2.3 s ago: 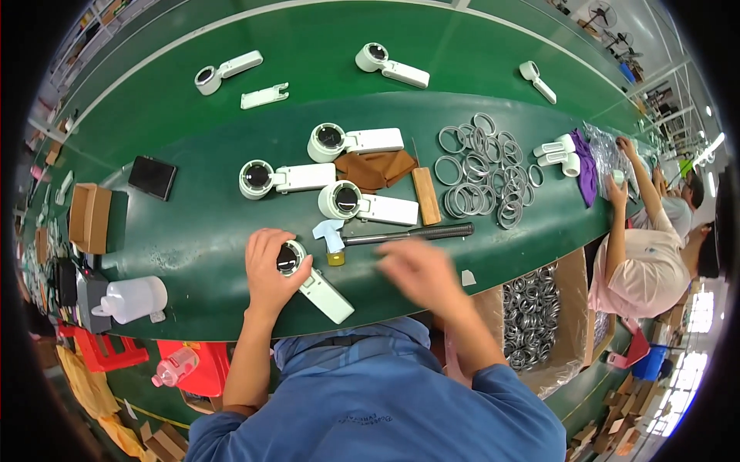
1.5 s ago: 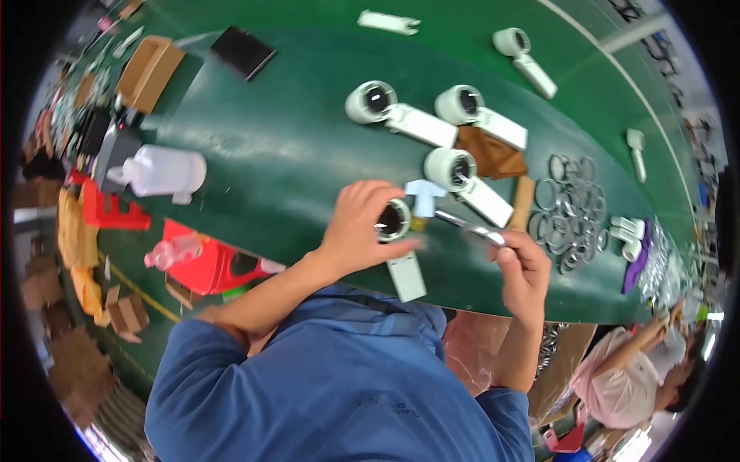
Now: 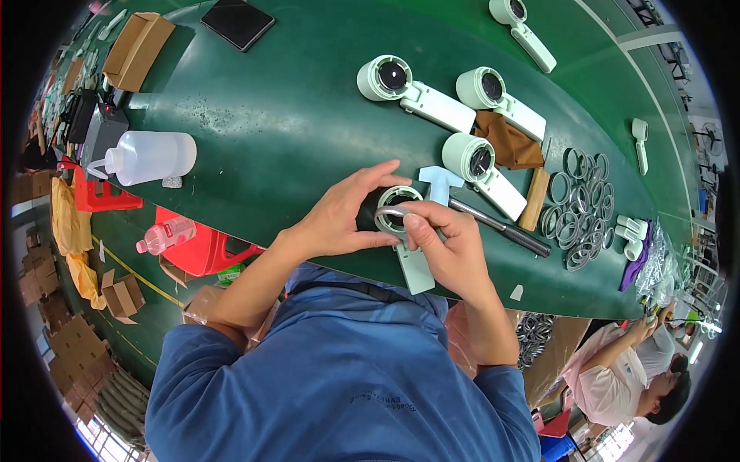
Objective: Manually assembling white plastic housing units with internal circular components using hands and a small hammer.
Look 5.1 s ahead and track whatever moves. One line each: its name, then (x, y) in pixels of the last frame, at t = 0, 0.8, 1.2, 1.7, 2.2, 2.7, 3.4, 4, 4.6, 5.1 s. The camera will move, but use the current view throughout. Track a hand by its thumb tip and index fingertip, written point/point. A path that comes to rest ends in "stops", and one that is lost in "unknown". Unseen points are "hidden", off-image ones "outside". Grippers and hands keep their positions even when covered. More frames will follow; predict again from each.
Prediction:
white handheld fan housing: (408, 243) (412, 247) (413, 247) (365, 219) outside outside stops
white handheld fan housing: (523, 32) (523, 32) (523, 32) (523, 32) (523, 32) (470, 10) (373, 185) (368, 203) (382, 284) (364, 200)
silver ring: (394, 217) (396, 214) (397, 225) (328, 207) outside outside outside outside hidden hidden
wooden-handled awl: (535, 195) (535, 195) (535, 195) (535, 195) (535, 195) (535, 195) (535, 195) (535, 195) (534, 188) (458, 270)
left hand: (392, 242)/(398, 161) (400, 236)/(397, 145) (412, 225)/(410, 160) (362, 186)/(362, 151) outside outside (383, 189)/(355, 83) (376, 195)/(371, 148) (390, 311)/(413, 272) (379, 227)/(379, 206)
right hand: (406, 218)/(395, 209) (385, 182)/(396, 206) (395, 175)/(404, 195) (464, 264)/(458, 277) (453, 268)/(450, 275) (456, 269)/(452, 277) (398, 256)/(400, 217) (377, 268)/(397, 229) (534, 191)/(548, 186) (469, 284)/(473, 246)

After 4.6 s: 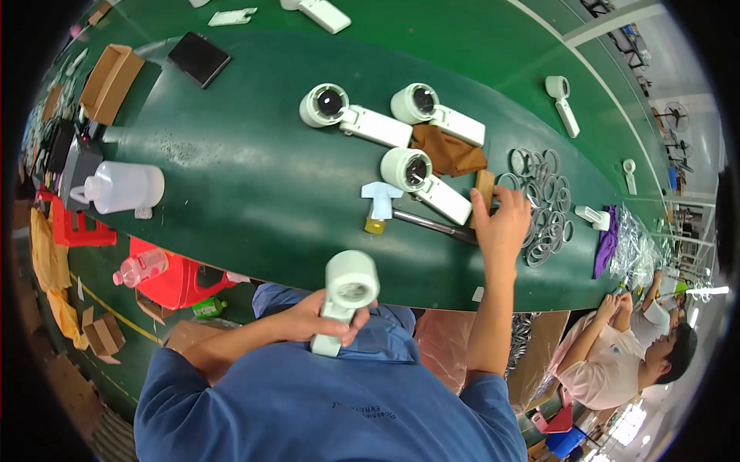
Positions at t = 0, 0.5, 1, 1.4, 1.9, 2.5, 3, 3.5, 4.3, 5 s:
white handheld fan housing: (343, 300) (310, 222) (322, 222) (328, 222) (341, 245) (348, 257) (345, 235) (345, 239) (325, 226) (347, 236)
wooden-handled awl: (483, 192) (407, 274) (385, 269) (389, 273) (390, 298) (392, 313) (383, 291) (380, 296) (477, 180) (477, 180)
left hand: (349, 321)/(369, 284) (330, 242)/(329, 223) (337, 241)/(336, 217) (344, 242)/(344, 215) (334, 266)/(344, 233) (336, 279)/(348, 242) (337, 260)/(345, 226) (329, 259)/(344, 223) (343, 238)/(326, 197) (333, 222)/(322, 190)
right hand: (484, 194)/(497, 188) (420, 287)/(417, 250) (400, 288)/(385, 257) (403, 288)/(389, 260) (389, 299)/(381, 267) (385, 315)/(383, 280) (386, 305)/(390, 260) (384, 307)/(360, 282) (339, 282)/(350, 240) (489, 178)/(500, 187)

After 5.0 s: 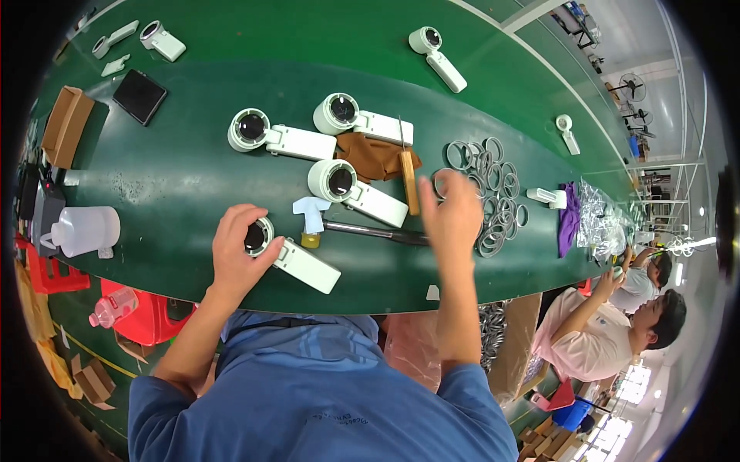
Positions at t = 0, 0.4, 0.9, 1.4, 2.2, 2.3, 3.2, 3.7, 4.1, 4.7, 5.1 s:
white handheld fan housing: (287, 254) (283, 255) (282, 261) (281, 258) (278, 258) (280, 255) (299, 250) (281, 250) (259, 255) (199, 246) (199, 246)
silver ring: hidden (431, 177) (259, 254) (251, 251) (217, 248) (220, 244) (249, 246) (245, 239) hidden hidden hidden
left hand: (276, 241)/(261, 212) (277, 261)/(257, 209) (283, 269)/(266, 199) (285, 263)/(265, 199) (284, 258)/(239, 182) (285, 252)/(238, 176) (298, 227)/(269, 172) (277, 224)/(262, 199) (262, 185)/(247, 185) (193, 165)/(190, 164) (192, 173)/(193, 167)
right hand: (425, 179)/(439, 186) (434, 186)/(442, 181) (289, 234)/(281, 244) (283, 240)/(279, 252) (229, 205)/(250, 225) (227, 201)/(254, 221) (261, 159)/(280, 182) (311, 263)/(317, 248) (281, 282)/(289, 249) (239, 318)/(235, 301) (233, 319)/(235, 309)

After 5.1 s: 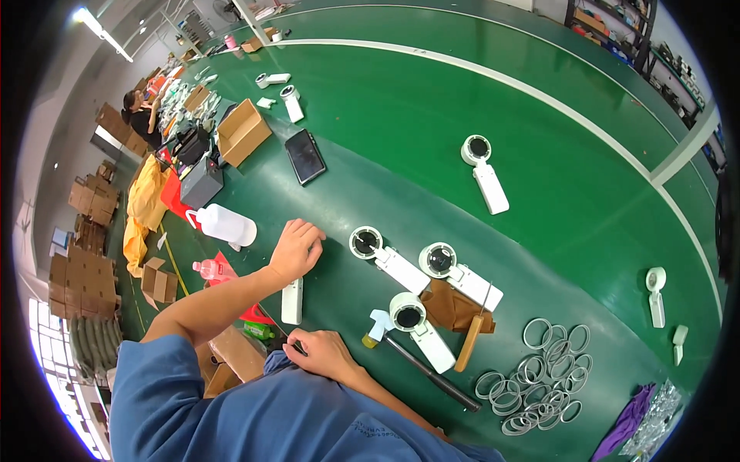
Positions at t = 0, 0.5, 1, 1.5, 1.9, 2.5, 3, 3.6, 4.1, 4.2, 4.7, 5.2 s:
white handheld fan housing: (293, 293) (290, 274) (390, 132) (362, 118) stops
white handheld fan housing: (483, 173) (483, 173) (483, 173) (448, 154) (157, 312) (143, 351) (237, 330) (323, 337) (330, 337) (323, 334) (254, 340) (254, 340)
silver ring: hidden hidden hidden hidden hidden hidden hidden hidden (505, 405) (498, 403) (315, 322) (330, 312)
left hand: (316, 242)/(318, 239) (296, 240)/(289, 223) (408, 113)/(397, 99) (454, 132)/(444, 116) (247, 143)/(233, 112) (215, 265)/(185, 234) (281, 282)/(271, 259) (346, 302)/(344, 285) (345, 302)/(347, 284) (340, 301)/(340, 280) (306, 311)/(330, 300) (308, 317)/(314, 267)
right hand: (286, 348)/(293, 344) (286, 338)/(290, 338) (292, 347)/(296, 347) (294, 351)/(295, 349) (298, 331)/(306, 335) (268, 345)/(300, 367) (286, 344)/(317, 361) (367, 369)/(382, 383) (502, 396)/(509, 395) (491, 398)/(495, 397) (317, 335)/(321, 328) (334, 331)/(337, 327)

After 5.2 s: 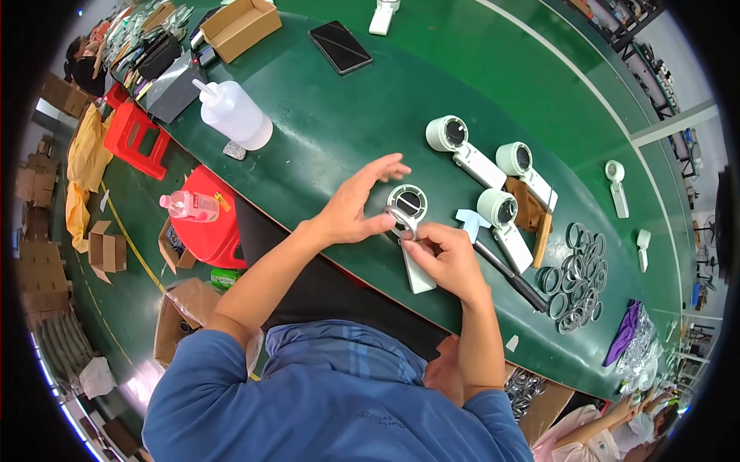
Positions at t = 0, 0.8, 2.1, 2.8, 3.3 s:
white handheld fan housing: (413, 237) (406, 232) (408, 238) (412, 225) (398, 206)
silver ring: (401, 222) (401, 220) (406, 206) (408, 209) (356, 185)
left hand: (398, 225)/(400, 159) (398, 238)/(405, 168) (408, 230)/(408, 160) (404, 228)/(418, 184) (365, 190)/(369, 179)
right hand: (409, 244)/(410, 239) (407, 240)/(415, 228) (406, 158)/(418, 190) (392, 274)/(409, 274) (352, 341)/(365, 334)

